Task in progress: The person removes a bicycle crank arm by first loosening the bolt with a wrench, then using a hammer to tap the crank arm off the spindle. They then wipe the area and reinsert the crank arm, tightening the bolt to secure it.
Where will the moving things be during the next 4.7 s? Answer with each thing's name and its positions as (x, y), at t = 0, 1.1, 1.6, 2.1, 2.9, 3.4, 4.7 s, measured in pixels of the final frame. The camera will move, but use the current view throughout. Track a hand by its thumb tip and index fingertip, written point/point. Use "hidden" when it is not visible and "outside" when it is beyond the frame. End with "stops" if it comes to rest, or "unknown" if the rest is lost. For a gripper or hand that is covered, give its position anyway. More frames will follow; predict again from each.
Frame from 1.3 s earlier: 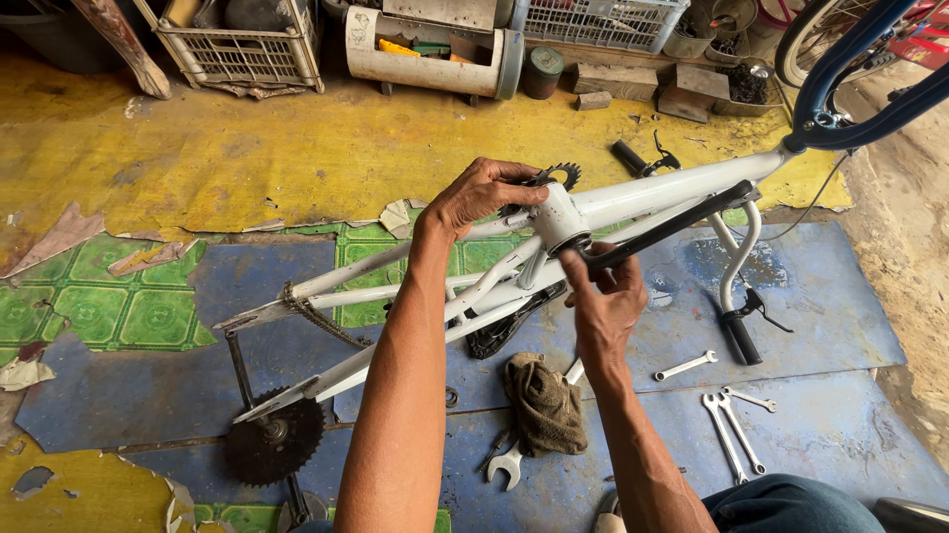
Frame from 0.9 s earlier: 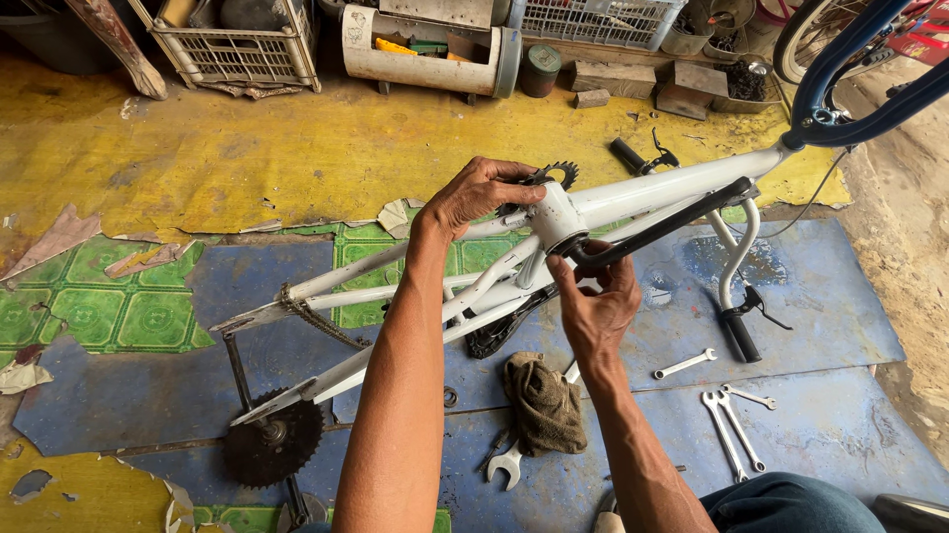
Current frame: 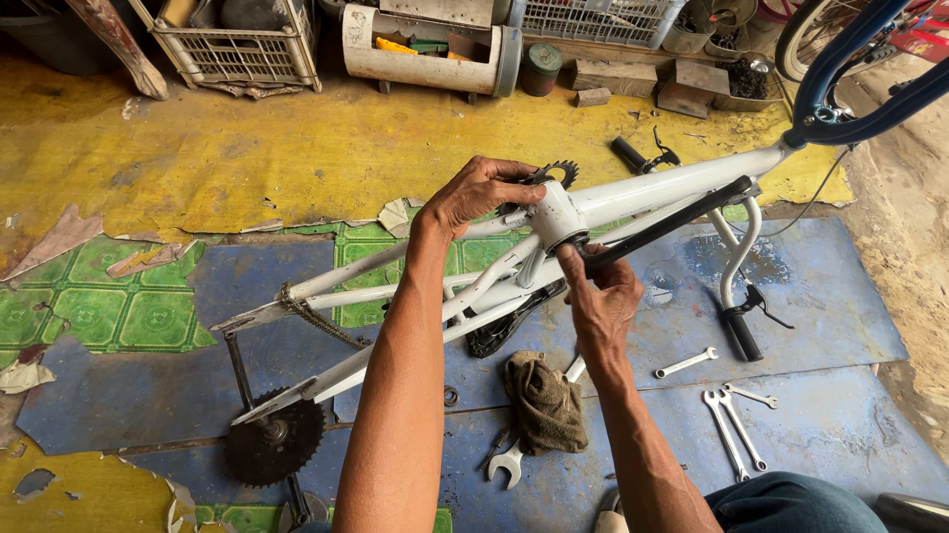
right hand: (564, 254)/(580, 257) (565, 253)/(584, 253) (556, 262)/(587, 249) (557, 251)/(583, 243) (541, 366)/(554, 386) (543, 368)/(555, 382) (525, 346)/(526, 364)

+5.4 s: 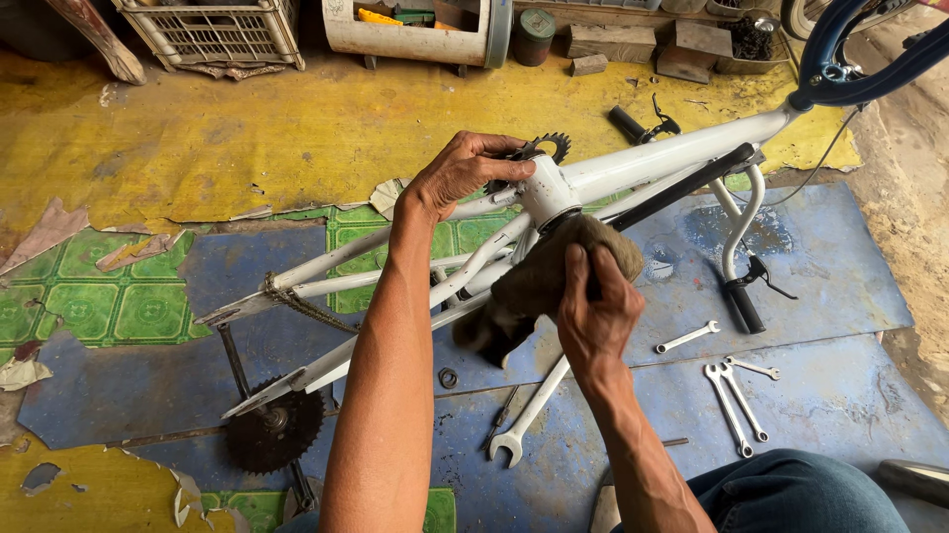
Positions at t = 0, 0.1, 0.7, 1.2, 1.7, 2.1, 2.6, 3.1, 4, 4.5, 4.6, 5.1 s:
brown cloth rag: (546, 278) (552, 269) (534, 284) (525, 299) (540, 388) (530, 377) stops
small dark-handled screwdriver: (500, 417) (500, 417) (500, 417) (500, 417) hidden hidden hidden hidden (559, 283) (563, 279) (562, 279) (561, 293)
black crank arm with chainring: (661, 198) (663, 199) (659, 199) (655, 199) (652, 200) (658, 198) (657, 202) (663, 200) (658, 203) (659, 203) (660, 204) (654, 229)
left hand: (530, 172)/(535, 159) (529, 173)/(534, 160) (527, 170)/(534, 162) (525, 170)/(531, 159) (521, 170)/(529, 161) (525, 172)/(532, 162) (525, 170)/(531, 159) (529, 171)/(536, 160) (525, 175)/(531, 162) (526, 173)/(534, 162) (526, 174)/(536, 163) (521, 200)/(524, 180)
right hand: (577, 249)/(577, 271) (569, 239)/(572, 247) (549, 258)/(550, 261) (536, 274)/(536, 272) (562, 275)/(591, 252) (556, 232)/(569, 226) (551, 260)/(563, 253) (503, 411)/(498, 403) (560, 300)/(551, 298) (566, 293)/(559, 293) (566, 294)/(559, 294) (562, 307)/(562, 305)

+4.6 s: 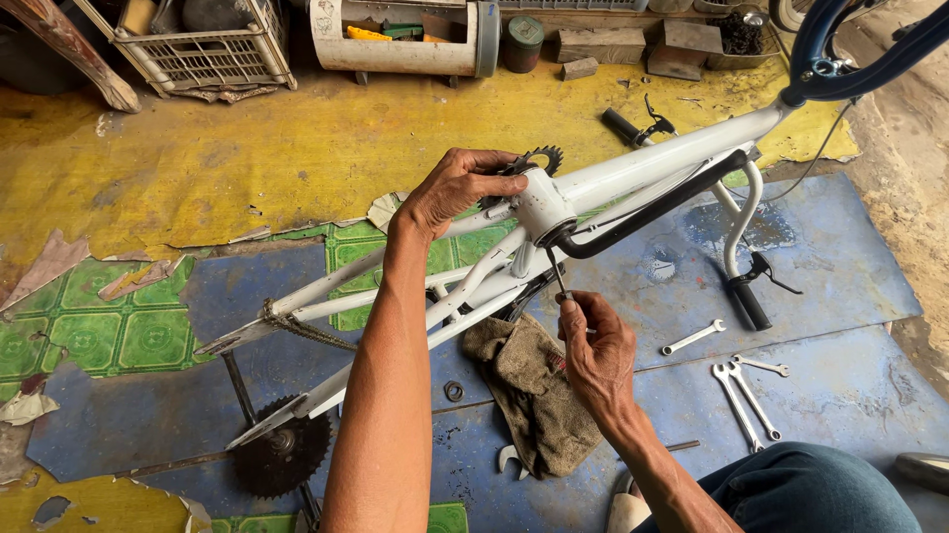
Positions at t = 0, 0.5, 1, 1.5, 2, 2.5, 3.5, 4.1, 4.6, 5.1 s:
small dark-handled screwdriver: (562, 289) (562, 304) (584, 309) (586, 283) (589, 265) (589, 285) (598, 274) (574, 286) (599, 265) (604, 261)
black crank arm with chainring: (657, 207) (652, 233) (633, 247) (644, 239) (637, 227) stops
left hand: (521, 184)/(530, 172) (516, 210)/(520, 189) (511, 217)/(516, 201) (524, 211)/(528, 192) (516, 201)/(518, 182) (513, 200)/(516, 184) (518, 197)/(520, 182) stops
right hand: (567, 302)/(560, 302) (564, 316)/(563, 314) (571, 320)/(580, 310) (587, 299)/(591, 294) (586, 283)/(590, 280) (584, 305)/(588, 297) (586, 279)/(585, 287) (570, 295)/(570, 288) (599, 272)/(592, 278) (599, 266)/(593, 271)

